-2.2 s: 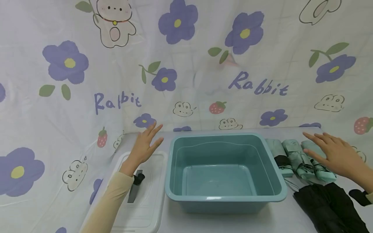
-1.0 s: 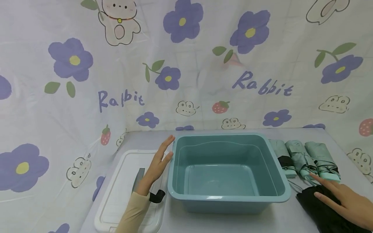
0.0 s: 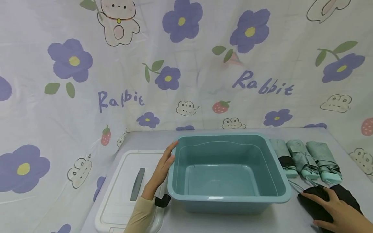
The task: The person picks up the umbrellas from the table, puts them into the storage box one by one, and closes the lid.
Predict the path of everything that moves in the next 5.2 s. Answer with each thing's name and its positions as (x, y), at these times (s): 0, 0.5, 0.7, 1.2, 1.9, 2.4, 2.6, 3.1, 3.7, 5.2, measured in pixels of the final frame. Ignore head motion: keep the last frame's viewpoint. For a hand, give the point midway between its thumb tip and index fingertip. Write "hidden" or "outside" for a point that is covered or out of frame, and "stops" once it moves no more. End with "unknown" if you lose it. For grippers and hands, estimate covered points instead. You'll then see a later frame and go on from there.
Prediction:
black folded umbrella: (322, 210) (322, 211) (320, 211) (317, 207) (314, 194) (308, 184) (305, 178) (298, 169) (290, 161) (255, 162)
right hand: (297, 199) (299, 198) (297, 195) (294, 187) (290, 170) (287, 159) (286, 154) (281, 147) (272, 140) (241, 142)

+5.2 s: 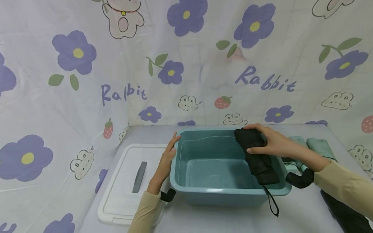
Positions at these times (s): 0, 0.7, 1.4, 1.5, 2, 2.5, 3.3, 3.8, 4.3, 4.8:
black folded umbrella: (257, 156) (240, 157) (226, 161) (224, 161) (216, 165) (208, 168) (199, 170) (193, 172) stops
right hand: (243, 137) (229, 138) (216, 142) (215, 143) (208, 147) (201, 150) (195, 155) (194, 157) (194, 157) (201, 153)

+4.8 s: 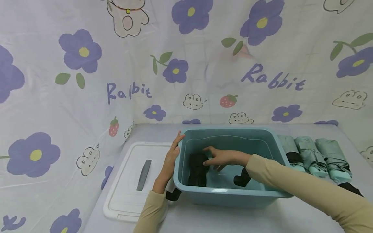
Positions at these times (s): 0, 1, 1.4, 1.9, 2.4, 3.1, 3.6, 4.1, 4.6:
right hand: (205, 153) (215, 144) (220, 142) (224, 142) (231, 142) (241, 142) (247, 144) (254, 144) (269, 142)

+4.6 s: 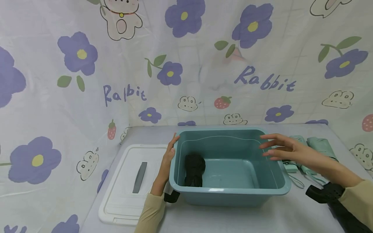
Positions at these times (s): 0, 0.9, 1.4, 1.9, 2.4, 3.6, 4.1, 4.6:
black folded umbrella: (347, 212) (347, 212) (347, 212) (347, 212) (347, 212) (347, 212) (343, 204) (343, 204)
right hand: (262, 142) (277, 144) (288, 149) (295, 157) (301, 168) (321, 182) (320, 187) (314, 185)

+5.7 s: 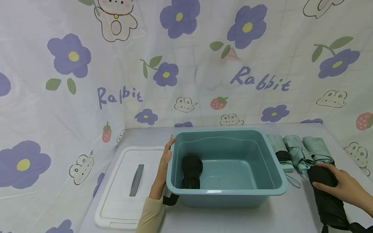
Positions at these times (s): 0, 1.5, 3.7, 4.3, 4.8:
black folded umbrella: (328, 197) (316, 175) (261, 154) (244, 156) (232, 162)
right hand: (307, 167) (295, 147) (245, 131) (231, 134) (220, 141)

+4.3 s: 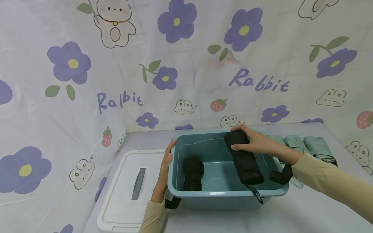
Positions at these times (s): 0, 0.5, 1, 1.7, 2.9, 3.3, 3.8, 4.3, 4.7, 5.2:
black folded umbrella: (244, 157) (232, 164) (224, 169) (214, 173) (208, 175) (209, 174) (215, 174) stops
right hand: (231, 136) (220, 143) (214, 149) (207, 156) (204, 158) (206, 157) (210, 152) (218, 144) (224, 136) (236, 129)

